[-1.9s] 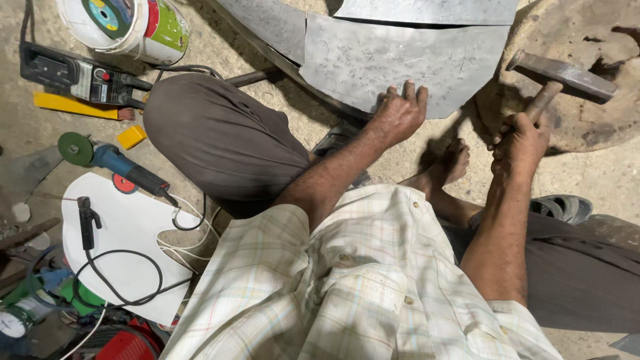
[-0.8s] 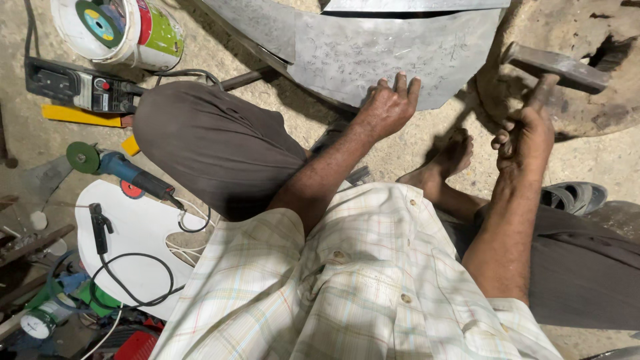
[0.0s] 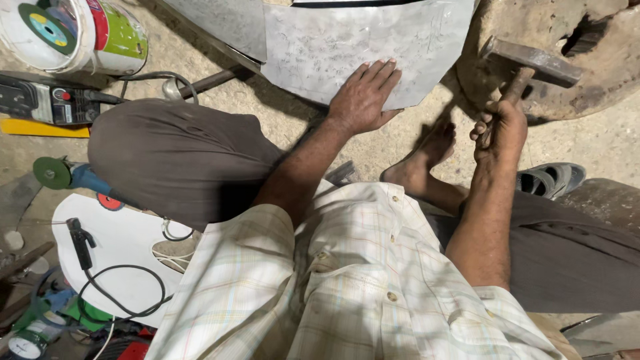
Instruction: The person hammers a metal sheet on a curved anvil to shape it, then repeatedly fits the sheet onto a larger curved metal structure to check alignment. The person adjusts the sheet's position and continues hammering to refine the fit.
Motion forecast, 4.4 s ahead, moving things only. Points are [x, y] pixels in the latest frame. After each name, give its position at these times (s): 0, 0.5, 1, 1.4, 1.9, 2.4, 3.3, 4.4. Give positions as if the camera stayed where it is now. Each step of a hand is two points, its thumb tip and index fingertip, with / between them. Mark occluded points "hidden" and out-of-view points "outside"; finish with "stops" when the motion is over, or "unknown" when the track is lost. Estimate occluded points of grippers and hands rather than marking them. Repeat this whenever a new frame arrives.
wooden-handled hammer: [524, 75] [539, 85] [532, 80] [526, 91] stops
left hand: [400, 112]/[396, 68] [400, 115]/[397, 69] [401, 114]/[398, 67] [408, 122]/[400, 70] [296, 70]/[254, 75] [284, 59]/[262, 88] [284, 55]/[248, 75] [401, 97]/[392, 68]
right hand: [493, 107]/[499, 87] [505, 97]/[502, 100] [496, 78]/[524, 78] [455, 24]/[462, 46] [459, 22]/[455, 47] [458, 29]/[454, 52] [447, 38]/[461, 43] [449, 49]/[465, 40]

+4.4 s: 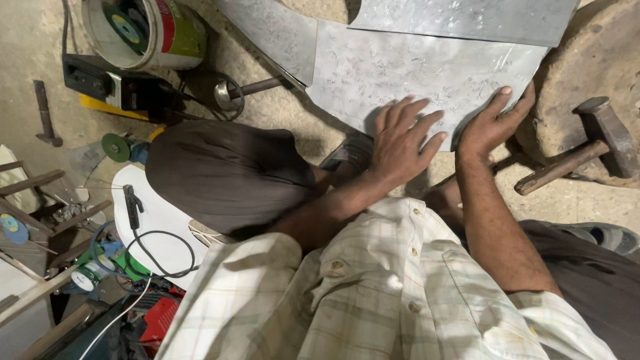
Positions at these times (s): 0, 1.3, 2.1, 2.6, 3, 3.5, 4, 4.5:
curved hammered metal sheet: [420, 84] [412, 84] [415, 77] [412, 82] [411, 88] stops
left hand: [444, 138]/[439, 107] [454, 127]/[445, 88] [458, 116]/[454, 82] [450, 116]/[452, 85] [452, 126]/[458, 92] stops
right hand: [509, 91]/[530, 82] [502, 93]/[519, 83] [517, 82]/[529, 64] [513, 89]/[516, 76] [500, 92]/[513, 88] [509, 98]/[513, 94] [511, 98]/[514, 92] [498, 97]/[511, 96]

